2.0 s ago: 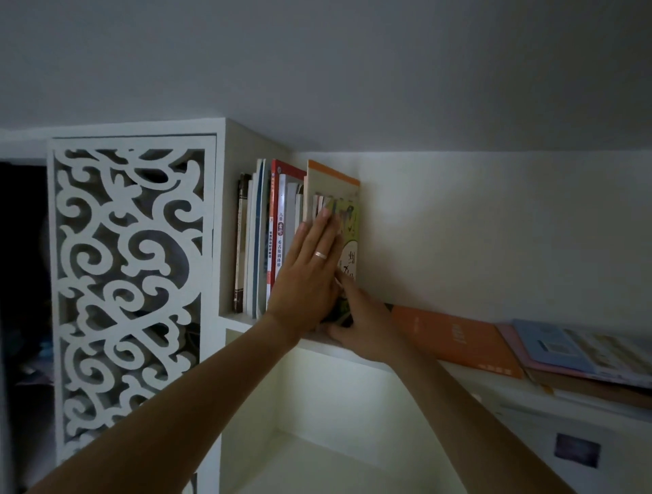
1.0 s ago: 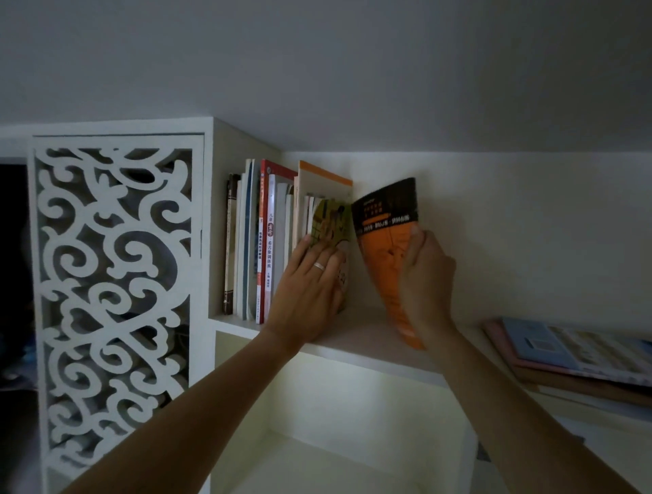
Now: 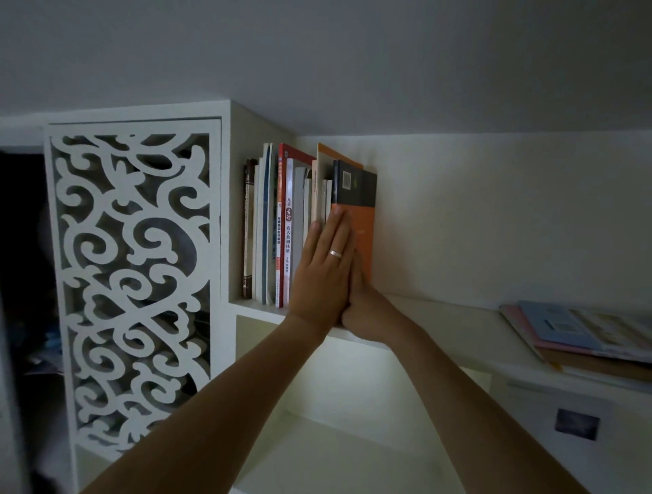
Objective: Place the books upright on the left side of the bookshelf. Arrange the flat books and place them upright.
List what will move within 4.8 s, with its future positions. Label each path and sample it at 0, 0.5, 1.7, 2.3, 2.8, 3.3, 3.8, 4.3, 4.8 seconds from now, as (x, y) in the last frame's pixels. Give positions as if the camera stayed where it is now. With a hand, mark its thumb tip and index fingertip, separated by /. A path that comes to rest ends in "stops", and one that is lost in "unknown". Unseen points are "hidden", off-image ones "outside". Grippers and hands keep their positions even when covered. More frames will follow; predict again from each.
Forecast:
bunch of thin blue, pink and brown books: (581, 336) (581, 336) (636, 338) (465, 243) (404, 208) (387, 225) (386, 233) (630, 388) (630, 388)
white magazine with red cover picture: hidden hidden (608, 359) (608, 359) (608, 359) (608, 359) (608, 359) (608, 359) (633, 361)
left hand: (354, 259)/(352, 224) (379, 285)/(366, 274) (381, 274)/(373, 258) (401, 237)/(409, 247) (380, 219)/(367, 198) (376, 225)/(395, 202) (375, 287)/(373, 256) (452, 290)/(450, 271) outside/(648, 368)
right hand: (322, 310)/(349, 247) (419, 311)/(418, 317) (636, 358)/(588, 325) (429, 247)/(436, 251) (358, 294)/(377, 229) (340, 311)/(368, 248) (378, 302)/(375, 284) (472, 294)/(464, 285) outside

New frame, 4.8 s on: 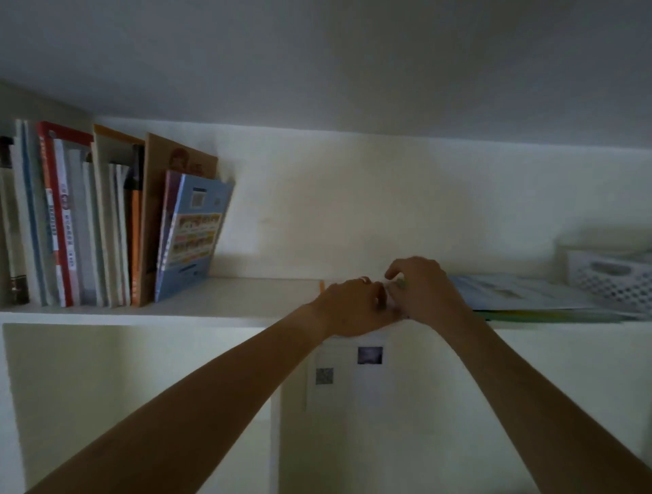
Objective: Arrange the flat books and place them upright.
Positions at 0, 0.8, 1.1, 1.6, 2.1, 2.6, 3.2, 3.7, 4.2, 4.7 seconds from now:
large yellow workbook: (530, 311) (510, 301) (522, 302) (473, 297) (474, 295) (453, 293) (448, 289) (445, 289) (445, 254) (411, 200)
white magazine with red cover picture: (392, 300) (415, 300) (419, 299) (407, 296) (407, 293) (386, 290) (390, 291) (387, 289) (373, 247) (359, 191)
light blue booklet with orange edge: (525, 292) (567, 294) (557, 295) (441, 278) (437, 276) hidden hidden hidden hidden hidden
left hand: (403, 314)/(381, 302) (412, 304)/(401, 281) (424, 301)/(426, 247) (403, 282)/(382, 270) (405, 281)/(384, 270) (374, 289)/(366, 256) (356, 265)/(354, 258) (367, 265)/(361, 249) (336, 247)/(323, 231) (338, 286)/(328, 263)
right hand: (389, 284)/(387, 278) (452, 292)/(454, 289) (440, 274)/(440, 274) (423, 302)/(422, 275) (423, 299)/(425, 268) (399, 292)/(400, 269) (421, 304)/(411, 274) (416, 294)/(409, 270) (418, 248)/(422, 233) (404, 214)/(414, 213)

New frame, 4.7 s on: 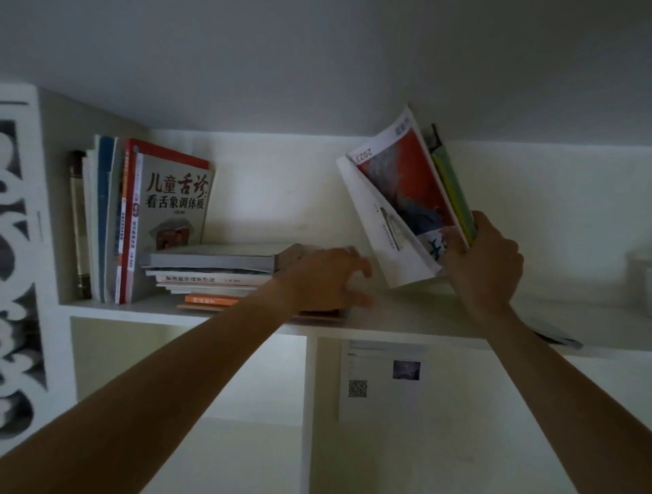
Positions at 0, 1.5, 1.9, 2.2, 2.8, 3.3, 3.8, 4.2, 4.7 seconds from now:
orange and black book: (219, 301) (219, 301) (219, 301) (219, 301) (219, 301) (219, 301) (219, 301) (276, 301) (221, 298)
bunch of thin blue, pink and brown books: (209, 309) (209, 309) (209, 309) (209, 309) (209, 309) (209, 309) (209, 309) (296, 311) (292, 311)
large yellow workbook: (458, 209) (389, 234) (414, 197) (412, 214) (427, 218) (403, 222) (387, 206) (400, 203) (394, 206)
white magazine with red cover picture: (399, 199) (352, 211) (374, 174) (372, 181) (397, 214) (385, 213) (364, 220) (373, 228) (369, 226)
light blue booklet with orange edge: hidden (382, 210) (409, 168) (401, 170) hidden hidden hidden hidden hidden
left hand: (376, 297)/(365, 273) (394, 224)/(348, 198) (442, 210)/(375, 154) (428, 206)/(370, 159) (438, 227)/(404, 187) (448, 237)/(413, 237) (332, 340)/(349, 301) (336, 307)/(353, 287) (342, 302)/(357, 283)
right hand: (449, 224)/(461, 223) (424, 301)/(423, 267) (402, 280)/(419, 251) (437, 317)/(448, 282) (398, 302)/(403, 260) (395, 269)/(413, 252) (378, 255)/(388, 243) stops

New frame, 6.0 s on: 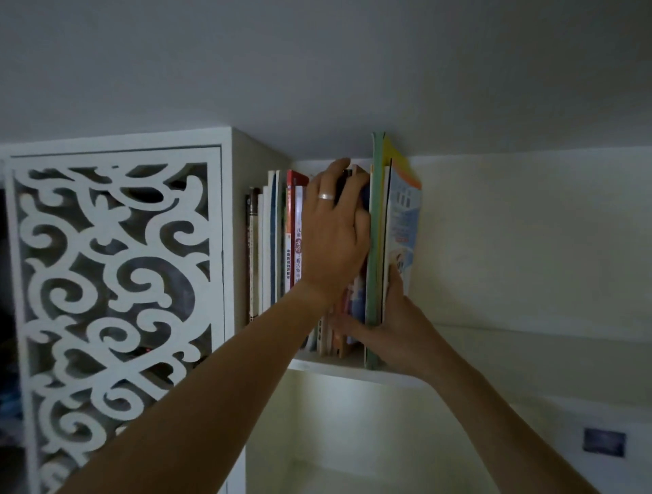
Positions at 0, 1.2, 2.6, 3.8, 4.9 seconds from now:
orange and black book: (341, 326) (353, 226) stops
bunch of thin blue, pink and brown books: (357, 295) (365, 228) stops
large yellow workbook: (379, 250) (376, 239) (380, 253) (390, 249) (390, 258)
white magazine with red cover picture: (365, 280) (365, 250) (371, 264) hidden hidden
light blue booklet with orange edge: (403, 234) (407, 241) (389, 241) (396, 241) (407, 295)
left hand: (352, 205)/(360, 180) (373, 274)/(367, 229) (359, 268)/(351, 228) (397, 284)/(388, 240) (390, 273)/(414, 267)
right hand: (330, 319)/(371, 256) (338, 355)/(387, 259) (347, 320)/(355, 253) (400, 320)/(411, 318) (415, 315)/(418, 311)

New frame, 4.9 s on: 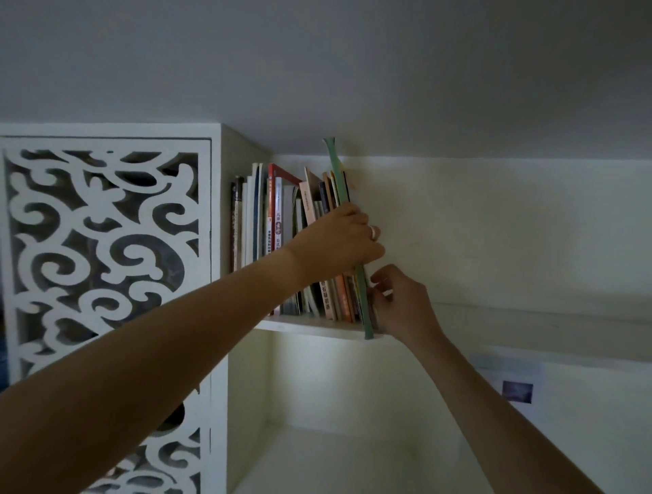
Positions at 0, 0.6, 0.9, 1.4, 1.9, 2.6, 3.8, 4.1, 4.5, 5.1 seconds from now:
large yellow workbook: (351, 239) (351, 246) (352, 243) (433, 197) (384, 284) (349, 305) (361, 216) (367, 220) (383, 219) (376, 217)
left hand: (351, 251)/(370, 247) (353, 267)/(367, 266) (378, 248)/(382, 252) (357, 157)/(353, 166) (341, 224)/(345, 231) (398, 233)/(394, 226) (347, 250)/(343, 249) (364, 250)/(340, 238) (364, 262)/(345, 225) (366, 278)/(364, 269)
right hand: (370, 286)/(373, 283) (375, 300)/(379, 304) (374, 315)/(368, 301) (356, 349)/(363, 323) (488, 296)/(484, 289) (364, 392)/(367, 317) (356, 253)/(360, 244) (377, 252)/(382, 235) (384, 263)/(378, 261) (384, 259)/(375, 266)

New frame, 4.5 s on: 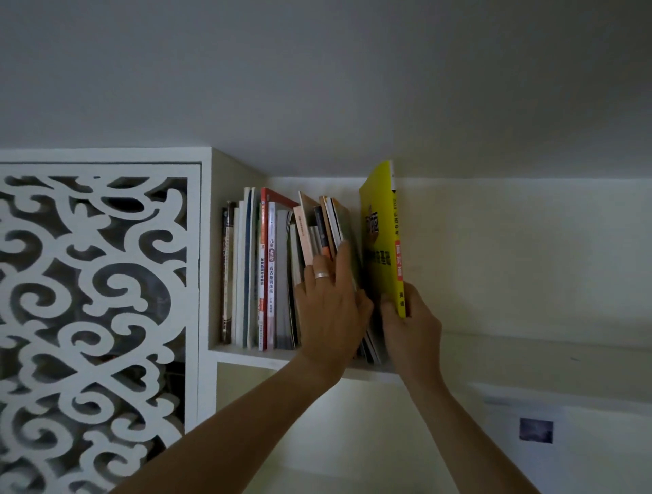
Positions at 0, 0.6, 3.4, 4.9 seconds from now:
large yellow workbook: (383, 244) (376, 243) (449, 247) (443, 244)
white magazine with portrait cover: (354, 277) (357, 277) (386, 286) (403, 269)
left hand: (364, 291)/(343, 252) (367, 309)/(364, 298) (341, 228)/(342, 230) (369, 336)/(369, 310)
right hand: (385, 292)/(379, 290) (385, 289)/(376, 296) (425, 304)/(411, 310) (417, 301)/(416, 289)

